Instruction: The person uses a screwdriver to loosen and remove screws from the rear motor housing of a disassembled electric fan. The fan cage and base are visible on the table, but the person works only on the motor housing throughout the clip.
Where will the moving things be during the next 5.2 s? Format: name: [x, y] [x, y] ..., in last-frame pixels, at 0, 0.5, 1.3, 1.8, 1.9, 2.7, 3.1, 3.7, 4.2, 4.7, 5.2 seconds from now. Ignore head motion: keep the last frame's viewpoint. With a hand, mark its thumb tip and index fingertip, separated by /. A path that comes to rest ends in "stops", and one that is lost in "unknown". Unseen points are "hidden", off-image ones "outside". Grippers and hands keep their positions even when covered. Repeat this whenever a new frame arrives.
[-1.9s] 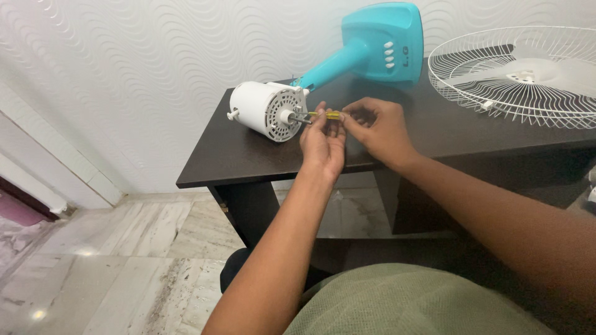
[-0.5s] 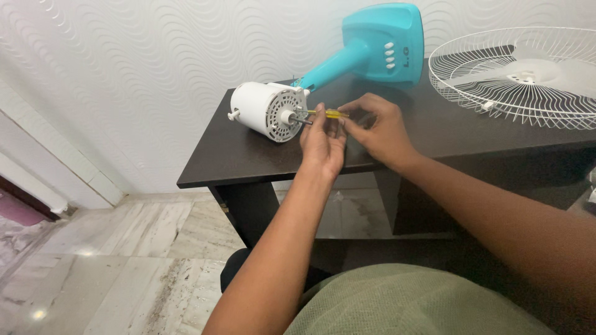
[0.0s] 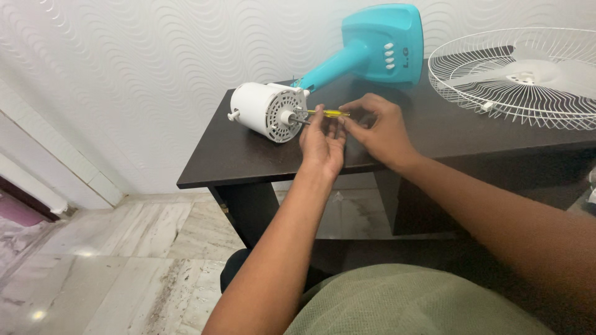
yellow-handled screwdriver: [330, 114] [330, 115] [331, 113] [344, 101] [350, 96] [317, 105] [314, 107] [310, 108] [310, 107] [308, 111] [308, 116]
white fan motor housing on teal stand: [270, 112] [270, 112] [270, 112] [270, 112] [270, 112] [279, 114] stops
left hand: [318, 110]/[322, 107] [318, 111]/[325, 106] [320, 112]/[326, 106] [346, 96]/[358, 104] [349, 94]/[352, 106] [305, 81]/[288, 85] stops
right hand: [343, 120]/[342, 109] [343, 119]/[343, 109] [347, 121]/[342, 109] [354, 111]/[347, 93] [353, 100]/[358, 86] [307, 118]/[309, 105] [301, 117]/[304, 107] [299, 118]/[302, 109] stops

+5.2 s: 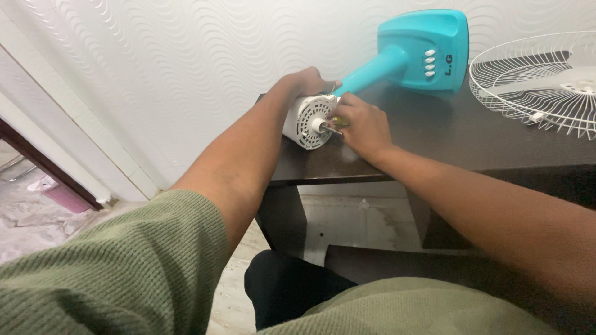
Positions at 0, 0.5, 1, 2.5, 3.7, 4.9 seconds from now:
yellow-handled screwdriver: [337, 121] [336, 118] [367, 107] [525, 91] [412, 114] [405, 110]
left hand: [339, 86]/[317, 87] [339, 85]/[318, 88] [341, 87]/[319, 89] [340, 86]/[317, 91] [339, 86]/[316, 88] [332, 137]/[314, 92]
right hand: [329, 124]/[332, 117] [324, 126]/[334, 114] [358, 110]/[369, 106] [521, 104]/[526, 98] [405, 118]/[397, 95] [408, 100]/[405, 107]

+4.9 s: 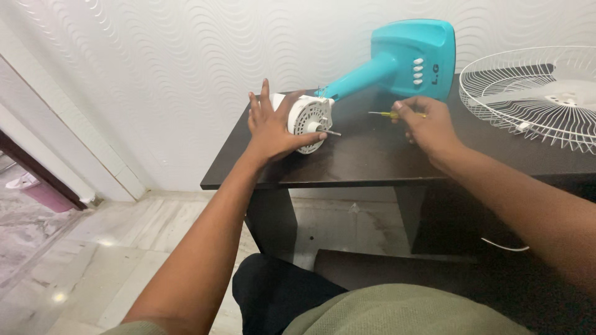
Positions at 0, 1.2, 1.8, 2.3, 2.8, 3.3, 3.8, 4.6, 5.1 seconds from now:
yellow-handled screwdriver: [395, 114] [374, 129] [364, 135] [342, 131] [336, 132] stops
white fan motor housing on teal stand: [302, 122] [312, 114] [308, 116] [304, 113] [305, 115] stops
left hand: [323, 141]/[305, 96] [308, 110]/[308, 88] [306, 115]/[305, 90] [304, 111]/[298, 87] [304, 115]/[299, 90] [306, 115]/[299, 90] [306, 116]/[299, 90] [308, 109]/[301, 86] [310, 115]/[302, 90]
right hand: [397, 105]/[395, 111] [373, 131]/[373, 129] [365, 140]/[362, 137] [343, 132]/[341, 133] [339, 130]/[341, 134] [339, 130]/[341, 133] [336, 136]/[335, 129] [333, 140]/[334, 130] [338, 139]/[338, 134]

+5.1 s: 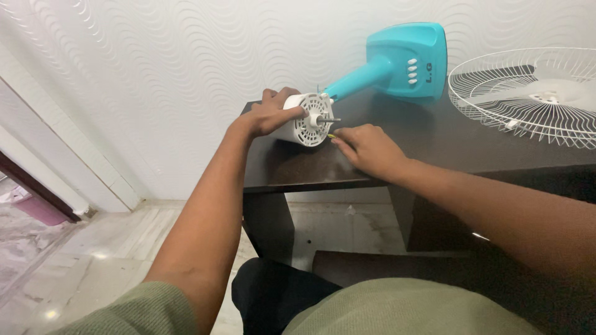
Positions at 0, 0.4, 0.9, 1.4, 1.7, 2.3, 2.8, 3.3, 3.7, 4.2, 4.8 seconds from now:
yellow-handled screwdriver: [333, 137] [337, 140] [339, 142] [341, 141] [343, 140] [343, 138] [343, 145] stops
left hand: [305, 118]/[296, 93] [307, 127]/[298, 97] [327, 80]/[308, 82] [334, 93]/[314, 100] [336, 98]/[315, 102] [334, 108]/[315, 106] stops
right hand: [334, 141]/[333, 136] [340, 147]/[341, 142] [345, 146]/[345, 142] [344, 146]/[341, 141] [341, 147]/[345, 139] [341, 145]/[338, 134] [340, 150]/[342, 139] [343, 149]/[341, 139] [341, 151]/[341, 139] [339, 150]/[345, 140] [343, 152]/[342, 136]

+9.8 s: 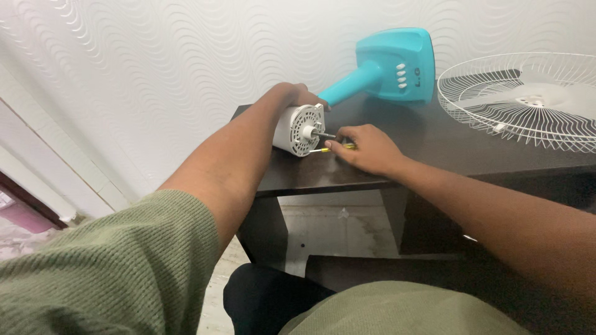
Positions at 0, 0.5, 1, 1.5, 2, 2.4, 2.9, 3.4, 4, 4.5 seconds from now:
right hand: [329, 147]/[340, 147] [334, 148]/[338, 143] [331, 149]/[336, 139] stops

